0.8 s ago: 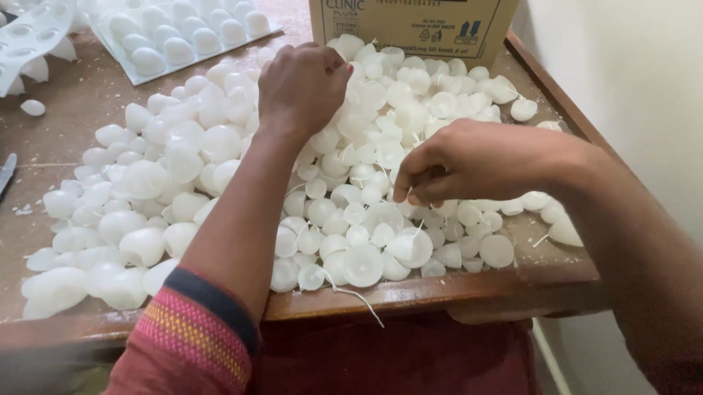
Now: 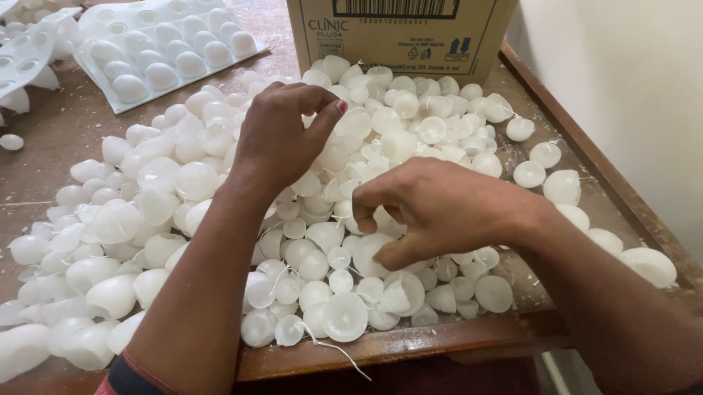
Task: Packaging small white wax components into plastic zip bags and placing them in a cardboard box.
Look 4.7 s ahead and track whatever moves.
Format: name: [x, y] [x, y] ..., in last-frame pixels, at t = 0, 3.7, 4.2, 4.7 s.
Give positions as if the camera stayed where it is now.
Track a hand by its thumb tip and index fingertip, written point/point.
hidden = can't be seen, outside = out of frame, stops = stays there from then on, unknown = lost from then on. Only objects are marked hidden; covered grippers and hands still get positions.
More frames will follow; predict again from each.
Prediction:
left hand: [342, 107]/[334, 109] [385, 116]/[382, 116] [384, 118]/[381, 117] [365, 97]/[371, 101]

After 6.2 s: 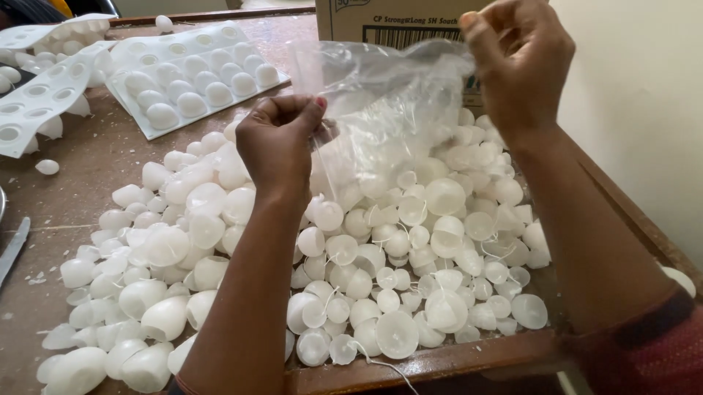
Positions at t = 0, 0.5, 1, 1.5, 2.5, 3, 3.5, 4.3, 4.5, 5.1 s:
clear plastic zip bag: [382, 115] [374, 74] [367, 104] [380, 107] [378, 116] [368, 116] [363, 118] [162, 155] [167, 161] [154, 163]
large white wax shell: [445, 196] [445, 196] [445, 196] [445, 196] [445, 196] [447, 211] [311, 230] [122, 256] [125, 262] [113, 266]
left hand: [324, 100]/[316, 104] [334, 97]/[322, 119] [333, 104]/[329, 119] [349, 113]/[338, 118] [317, 124]/[347, 71] [320, 132]/[347, 69] [350, 153]/[348, 57] [247, 113]/[187, 35] [255, 119]/[197, 36] [249, 113]/[185, 30]
right hand: [470, 25]/[475, 41] [342, 145]/[355, 110] [397, 63]/[395, 72] [388, 96]/[381, 99] [418, 85]/[435, 80] [449, 218]/[433, 191] [376, 108]/[371, 99] [404, 114]/[404, 98] [360, 108]/[367, 90] [315, 119]/[319, 92]

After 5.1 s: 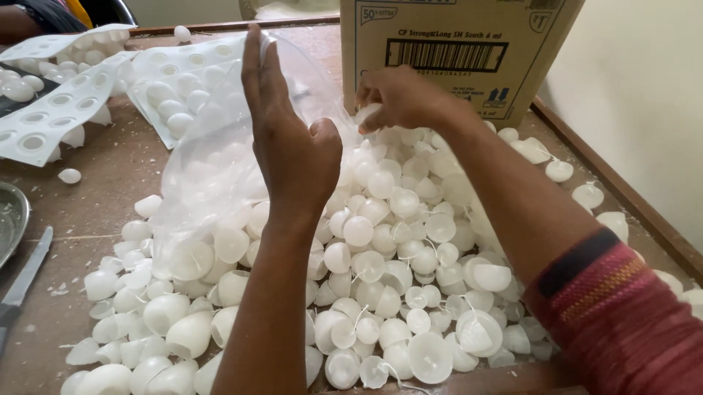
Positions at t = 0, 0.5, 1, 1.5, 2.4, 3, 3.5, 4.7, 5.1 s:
clear plastic zip bag: [220, 165] [285, 134] [281, 140] [290, 137] [324, 94] [371, 269] [369, 275] [394, 272] [394, 276]
large white wax shell: [188, 259] hidden hidden hidden hidden [381, 370] [384, 374] hidden hidden
left hand: [307, 122]/[261, 42] [334, 129]/[309, 28] [320, 133]/[310, 45] [326, 134]/[318, 49] [241, 75]/outside [310, 156]/[292, 166] [286, 173]/[280, 157] [375, 165]/[361, 167] [376, 163]/[364, 162]
right hand: [362, 130]/[366, 104] [366, 87]/[355, 76] [425, 124]/[439, 123] [442, 120]/[434, 102] [415, 97]/[420, 89] [431, 128]/[428, 135] [426, 165]/[425, 168] [436, 151]/[437, 158] [427, 162]/[428, 165]

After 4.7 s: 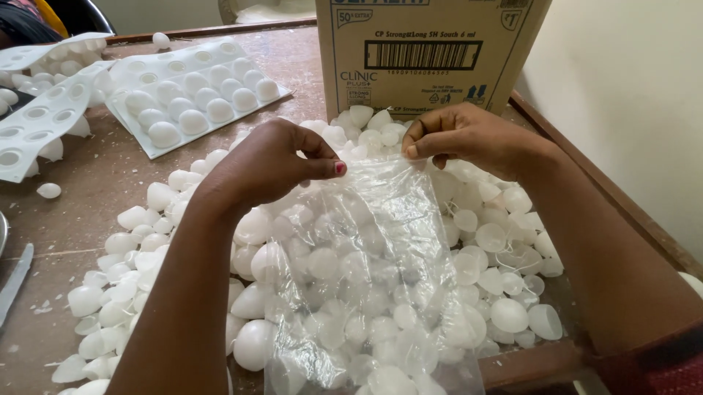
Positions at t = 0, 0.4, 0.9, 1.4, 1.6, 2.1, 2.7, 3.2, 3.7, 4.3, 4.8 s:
left hand: [347, 171]/[334, 173] [347, 168]/[336, 167] [368, 173]/[361, 171] [367, 169]/[356, 175] [372, 169]/[360, 169] [369, 170]/[358, 172] [383, 171]/[373, 167] [378, 165]/[370, 166] [392, 168]/[379, 169] [391, 165]/[376, 169] [374, 168]/[362, 168]
right hand: [409, 156]/[410, 163] [400, 167]/[402, 170] [393, 167]/[394, 172] [391, 171]/[388, 167] [391, 167]/[390, 167] [401, 165]/[400, 163] [403, 161]/[402, 163] [412, 156]/[409, 158] [408, 155]/[406, 163] [399, 161]/[398, 166] [400, 159]/[398, 161]

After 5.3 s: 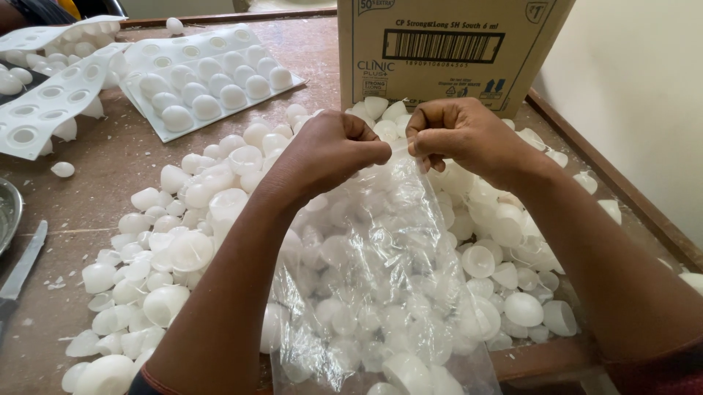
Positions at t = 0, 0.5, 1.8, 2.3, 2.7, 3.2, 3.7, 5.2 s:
left hand: [382, 159]/[370, 164] [381, 154]/[377, 159] [372, 149]/[365, 150] [370, 154]/[362, 151] [372, 156]/[363, 154] [372, 156]/[363, 155] [375, 156]/[362, 160] [357, 155]/[349, 154]
right hand: [415, 146]/[413, 150] [411, 147]/[410, 151] [431, 132]/[432, 140] [423, 146]/[421, 147] [410, 151]/[409, 150] [407, 145]/[408, 146] [402, 145]/[404, 146] [400, 144]/[401, 148]

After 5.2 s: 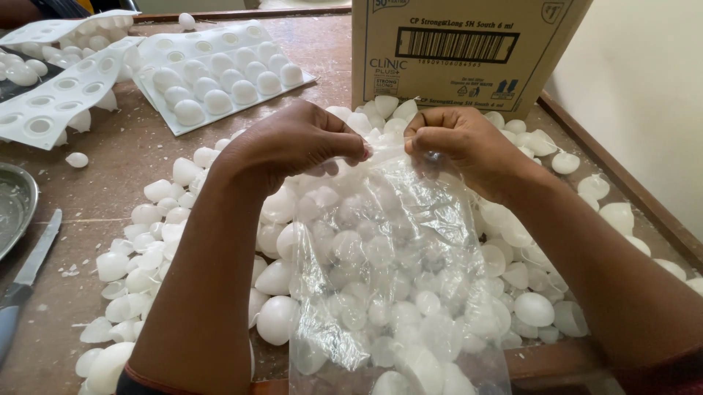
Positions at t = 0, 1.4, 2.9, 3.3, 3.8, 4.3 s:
clear plastic zip bag: [393, 274] [404, 272] [409, 272] [415, 275] [423, 272] [429, 272]
left hand: [368, 154]/[360, 154] [362, 138]/[359, 141] [347, 143]/[342, 144] [352, 139]/[346, 142] [352, 133]/[346, 137] [372, 131]/[367, 133]

